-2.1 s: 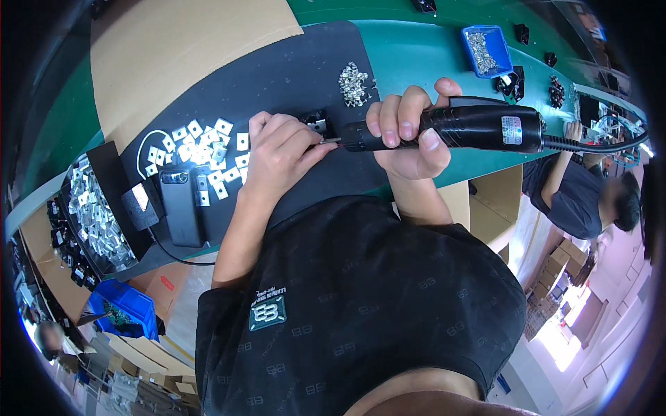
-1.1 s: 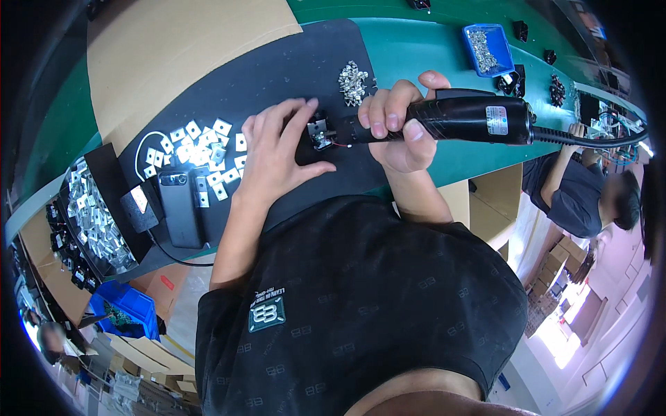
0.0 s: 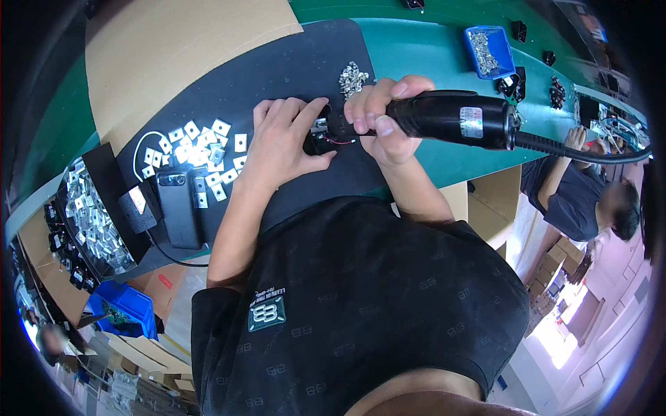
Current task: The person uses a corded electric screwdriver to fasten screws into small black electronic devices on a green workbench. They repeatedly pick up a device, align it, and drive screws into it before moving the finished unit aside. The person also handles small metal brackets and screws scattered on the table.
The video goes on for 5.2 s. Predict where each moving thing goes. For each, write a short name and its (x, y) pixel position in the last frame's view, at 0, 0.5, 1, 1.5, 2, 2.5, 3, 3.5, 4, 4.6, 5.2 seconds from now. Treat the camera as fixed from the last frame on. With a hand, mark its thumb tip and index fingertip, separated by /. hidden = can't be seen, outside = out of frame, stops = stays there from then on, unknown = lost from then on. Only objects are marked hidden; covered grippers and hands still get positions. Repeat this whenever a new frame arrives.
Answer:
black corded electric screwdriver: (425, 116) (438, 112) (485, 88) (490, 104) (490, 106) (486, 92) (474, 83) (500, 95) (499, 105) (490, 95) (484, 98)
small black electronic device: (322, 132) (324, 129) outside hidden hidden hidden hidden hidden hidden hidden hidden
small square metal plate: hidden hidden hidden hidden hidden hidden (277, 146) (321, 55) (354, 8) (385, 61) (385, 61)
left hand: (327, 153)/(325, 101) (330, 151)/(325, 101) (303, 9)/outside unknown
right hand: (375, 124)/(399, 87) (399, 121)/(424, 74) (471, 68)/(492, 60) (482, 99)/(500, 87) (479, 103)/(498, 88) (467, 75)/(487, 62) (445, 75)/(458, 50) (477, 85)/(488, 61) (476, 98)/(484, 73) (468, 87)/(476, 63) (458, 91)/(462, 67)

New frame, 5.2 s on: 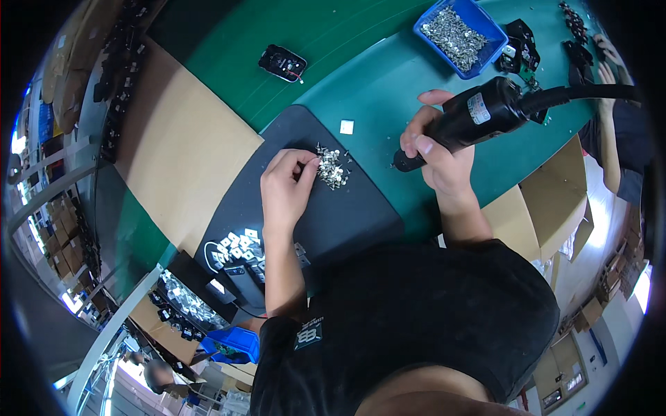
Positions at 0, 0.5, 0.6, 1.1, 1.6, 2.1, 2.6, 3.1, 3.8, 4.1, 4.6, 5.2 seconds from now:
black corded electric screwdriver: (458, 125) (459, 119) (457, 121) (456, 127) (453, 128) (464, 126) (470, 133) (469, 141) (467, 140) (477, 165) (427, 233) (404, 268)
small black electronic device: (282, 62) (282, 62) (282, 62) (282, 62) (282, 62) (282, 62) (282, 62) (282, 62) (257, 80) (250, 123) (282, 224) (285, 237)
small square metal plate: hidden hidden hidden hidden hidden (259, 210) (269, 222) (252, 108) (256, 71) (249, 105) (282, 210) (280, 217)
left hand: (313, 161)/(310, 157) (305, 163)/(300, 157) (302, 171)/(296, 166) (256, 237)/(241, 231) (254, 234)/(245, 239) (255, 217)/(251, 220) (268, 227)/(260, 223) (250, 119)/(240, 118) (252, 77)/(242, 77) (247, 120)/(237, 119) (279, 218)/(270, 216) (297, 238)/(279, 223)
right hand: (415, 141)/(420, 93) (421, 133)/(423, 86) (425, 132)/(427, 84) (429, 133)/(431, 83) (429, 133)/(432, 82) (422, 139)/(431, 89) (430, 145)/(440, 94) (434, 154)/(443, 101) (432, 153)/(442, 100) (442, 177)/(453, 116) (407, 246)/(406, 185) (388, 278)/(383, 216)

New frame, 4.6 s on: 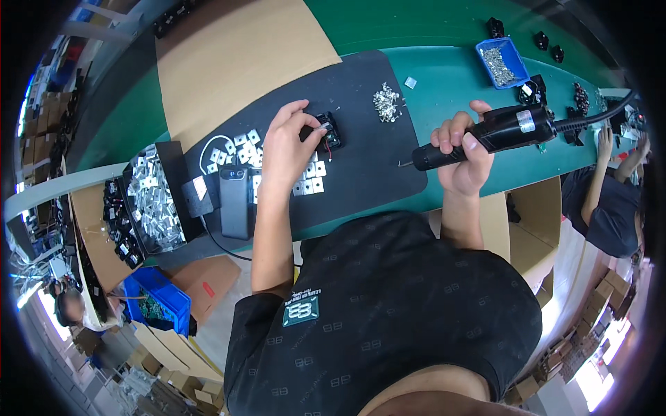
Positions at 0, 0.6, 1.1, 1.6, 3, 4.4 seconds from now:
black corded electric screwdriver: (484, 135) (482, 131) (471, 127) (462, 129) (404, 108) (500, 116)
small black electronic device: (325, 132) (330, 136) (327, 125) (327, 125) (344, 141) (165, 39)
small square metal plate: (324, 127) (325, 126) (326, 125) hidden hidden (165, 42)
left hand: (321, 129)/(312, 124) (340, 144)/(337, 116) (372, 169)/(367, 161) (354, 173)/(345, 123) (346, 160)/(342, 117) (172, 50)/(159, 36)
right hand: (470, 139)/(473, 99) (469, 138)/(473, 90) (463, 139)/(464, 81) (449, 139)/(456, 79) (361, 113)/(384, 86) (492, 109)/(512, 98)

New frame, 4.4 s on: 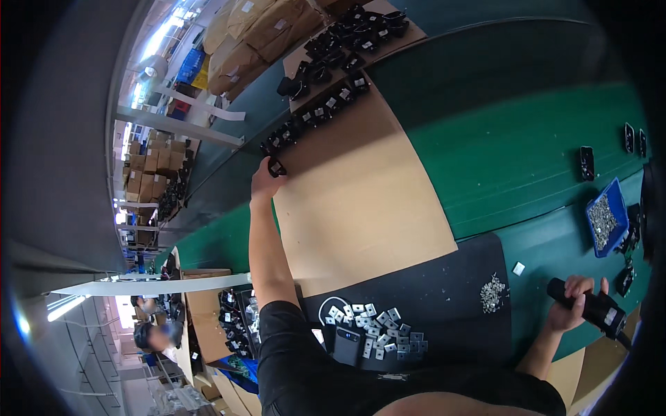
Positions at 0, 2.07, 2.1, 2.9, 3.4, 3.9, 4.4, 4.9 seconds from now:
black corded electric screwdriver: (586, 304) (554, 314) (552, 313) (548, 303) (549, 297) (535, 301) (483, 303) (435, 353)
small square metal plate: hidden hidden hidden (429, 317) (431, 317) (423, 325) (415, 325) (489, 207)
left hand: (285, 177)/(268, 157) (395, 315)/(403, 316) (401, 319)/(409, 319) (431, 330)/(422, 317) (428, 328)/(423, 321) (423, 333)/(419, 324) (410, 328)/(405, 323) (488, 214)/(481, 208)
right hand: (581, 298)/(604, 275) (535, 312)/(561, 282) (534, 312)/(560, 281) (530, 301)/(552, 273) (529, 295)/(553, 267) (510, 306)/(533, 279) (476, 331)/(480, 298) (453, 355)/(446, 341)

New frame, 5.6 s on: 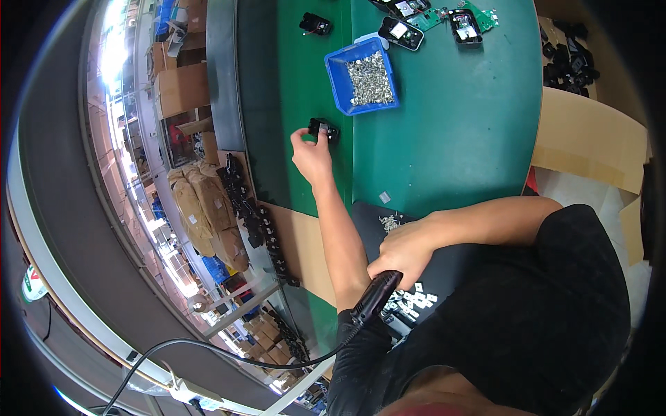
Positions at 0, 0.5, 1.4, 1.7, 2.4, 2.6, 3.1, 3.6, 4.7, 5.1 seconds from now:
black corded electric screwdriver: (380, 292) (383, 293) (383, 250) (387, 316) (375, 315) (377, 315) (377, 315) (386, 305) (365, 281) (364, 285)
small black electronic device: (324, 130) (319, 169) (384, 270) (384, 270) (384, 270) (384, 270) (384, 270) (384, 270) (393, 267) (396, 265)
small square metal plate: (324, 128) (316, 166) (383, 268) (383, 268) (383, 268) (383, 268) (383, 268) (383, 268) (390, 264) (393, 263)
left hand: (320, 131)/(308, 131) (313, 172)/(305, 170) (403, 294)/(399, 280) (426, 295)/(400, 281) (429, 294)/(397, 281) (431, 295)/(401, 279) (431, 295)/(403, 279) (418, 283)/(371, 279) unknown
right hand: (400, 285)/(386, 280) (405, 286)/(387, 282) (378, 263)/(354, 236) (389, 325)/(353, 295) (379, 322)/(359, 294) (381, 322)/(360, 295) (386, 325)/(365, 299) (387, 315)/(358, 276) (363, 285)/(342, 267) (366, 287)/(349, 276)

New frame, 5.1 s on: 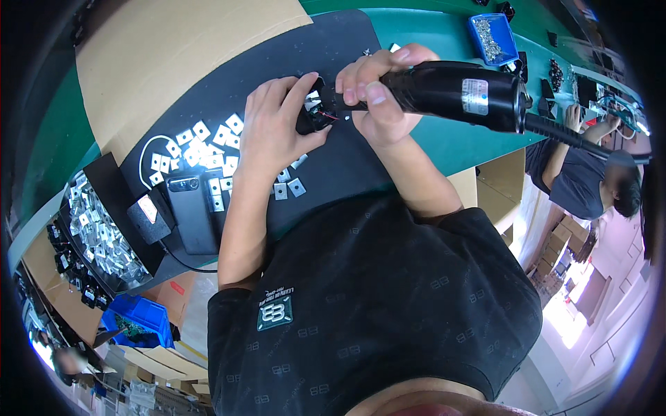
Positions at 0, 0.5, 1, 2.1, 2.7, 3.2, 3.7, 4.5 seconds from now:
black corded electric screwdriver: (427, 90) (436, 92) (492, 119) (496, 137) (500, 151) (508, 98) (488, 69) (525, 99)
small black electronic device: (314, 106) (315, 102) (307, 94) (94, 25) (91, 22) hidden hidden hidden
left hand: (320, 125)/(315, 76) (319, 124)/(312, 76) (318, 114)/(297, 66) (107, 30)/(88, 17) unknown
right hand: (365, 88)/(400, 50) (376, 90)/(419, 39) (477, 108)/(500, 90) (485, 124)/(504, 113) (488, 138)/(504, 124) (490, 85)/(502, 59) (464, 58)/(476, 34) (514, 102)/(520, 69)

